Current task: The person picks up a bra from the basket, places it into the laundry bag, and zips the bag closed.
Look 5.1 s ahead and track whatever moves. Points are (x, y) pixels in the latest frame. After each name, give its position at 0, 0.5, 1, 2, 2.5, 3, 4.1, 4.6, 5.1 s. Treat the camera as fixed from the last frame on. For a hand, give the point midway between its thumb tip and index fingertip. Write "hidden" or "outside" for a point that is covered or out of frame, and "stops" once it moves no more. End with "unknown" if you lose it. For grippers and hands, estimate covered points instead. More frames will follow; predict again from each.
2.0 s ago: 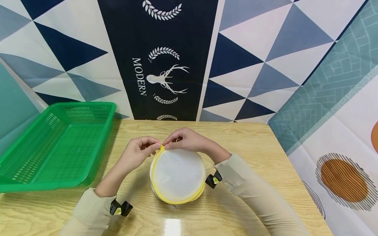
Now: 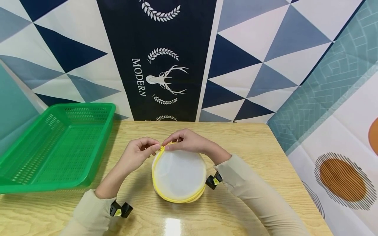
right hand: (171, 147) (172, 147) (174, 146) (172, 149) (175, 148) (177, 147) (178, 144) (176, 145) (179, 147)

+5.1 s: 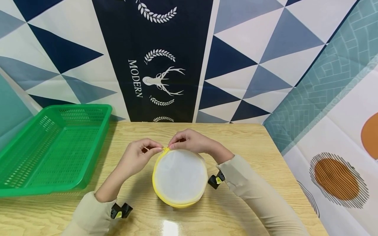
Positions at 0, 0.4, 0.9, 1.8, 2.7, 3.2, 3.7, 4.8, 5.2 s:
white mesh laundry bag with yellow zipper: (180, 178) (180, 178) (184, 171) (177, 168) (175, 167) (173, 166) (174, 165) (175, 168) (175, 169)
left hand: (168, 149) (167, 151) (161, 153) (158, 144) (161, 139) (162, 138) (162, 138) (165, 139) (166, 139)
right hand: (176, 148) (176, 148) (186, 143) (189, 139) (170, 139) (172, 139) (176, 137) (172, 140) (172, 141)

